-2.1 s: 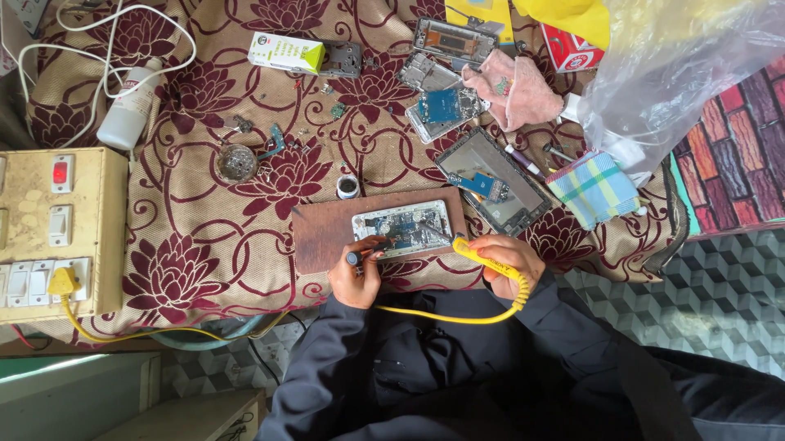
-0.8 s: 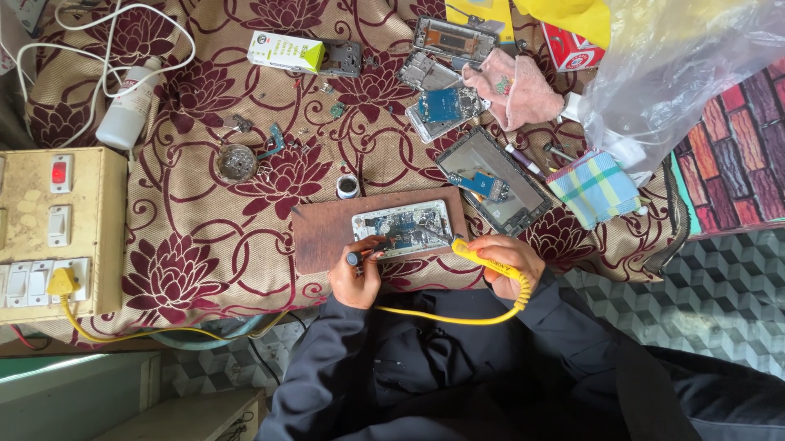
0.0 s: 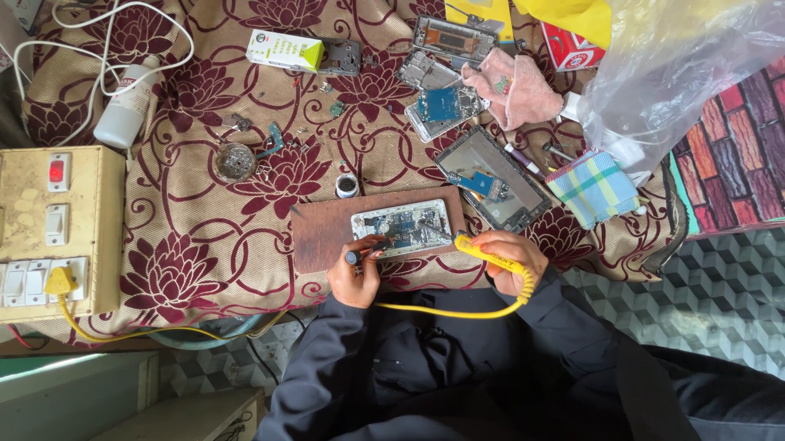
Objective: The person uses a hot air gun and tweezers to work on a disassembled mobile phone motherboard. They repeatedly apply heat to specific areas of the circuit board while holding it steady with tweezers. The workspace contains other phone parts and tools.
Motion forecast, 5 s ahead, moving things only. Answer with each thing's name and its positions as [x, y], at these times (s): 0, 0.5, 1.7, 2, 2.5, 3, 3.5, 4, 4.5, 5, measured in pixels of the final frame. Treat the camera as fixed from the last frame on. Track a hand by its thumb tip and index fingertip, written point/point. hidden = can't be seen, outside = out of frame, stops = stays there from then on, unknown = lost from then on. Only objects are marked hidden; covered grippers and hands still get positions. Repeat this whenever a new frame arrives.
yellow soldering iron: [476, 251] [479, 251] [478, 248] [484, 251] [484, 245] [483, 248] [488, 243] [491, 231] [475, 264] [485, 253]
right hand: [482, 264]/[486, 245] [484, 269]/[488, 246] [484, 265]/[489, 244] [490, 268]/[496, 247] [488, 262]/[494, 241] [490, 260]/[495, 242] [497, 254]/[500, 236] [508, 242]/[506, 225] [477, 278]/[488, 263] [486, 258]/[495, 249]

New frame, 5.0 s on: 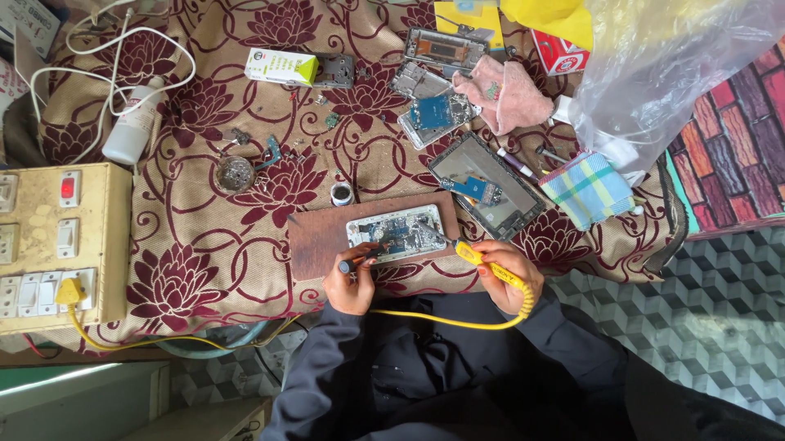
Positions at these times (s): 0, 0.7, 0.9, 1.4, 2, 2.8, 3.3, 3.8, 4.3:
right hand: [479, 263]/[487, 254] [480, 271]/[486, 260] [479, 277]/[487, 265] [479, 273]/[486, 261] [478, 277]/[485, 266] [478, 278]/[485, 266] [478, 274]/[485, 262] [475, 281]/[484, 270] [478, 275]/[486, 263]

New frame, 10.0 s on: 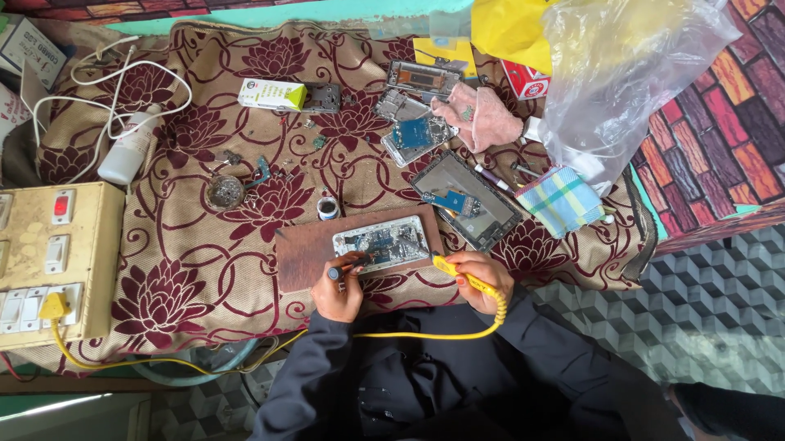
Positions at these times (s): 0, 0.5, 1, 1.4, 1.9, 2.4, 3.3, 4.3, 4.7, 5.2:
yellow soldering iron: [453, 269] [456, 265] [461, 253] [461, 256] [458, 256] [459, 255] [459, 253] [447, 269] [450, 267] [457, 251]
right hand: [454, 276]/[460, 264] [459, 271]/[465, 261] [470, 255]/[475, 249] [468, 256]/[472, 252] [464, 259]/[469, 253] [466, 256]/[471, 251] [464, 255]/[469, 248] [445, 276]/[453, 266] [447, 275]/[456, 263] [460, 255]/[468, 246]

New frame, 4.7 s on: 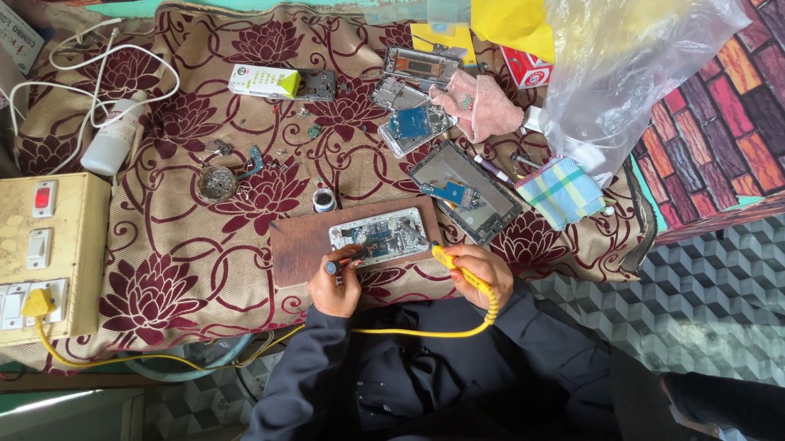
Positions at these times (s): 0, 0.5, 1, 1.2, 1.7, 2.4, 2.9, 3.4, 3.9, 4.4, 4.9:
yellow soldering iron: [450, 262] [457, 245] [454, 253] [454, 251] [446, 265] [450, 259] [448, 260] [446, 265] [448, 258] [458, 271] [450, 273]
right hand: [447, 270]/[457, 258] [460, 249]/[468, 240] [457, 256]/[463, 247] [457, 256]/[463, 247] [445, 271]/[454, 260] [449, 266]/[458, 254] [447, 269]/[456, 257] [445, 269]/[455, 260] [445, 266]/[456, 254] [457, 293]/[468, 270] [444, 293]/[459, 270]

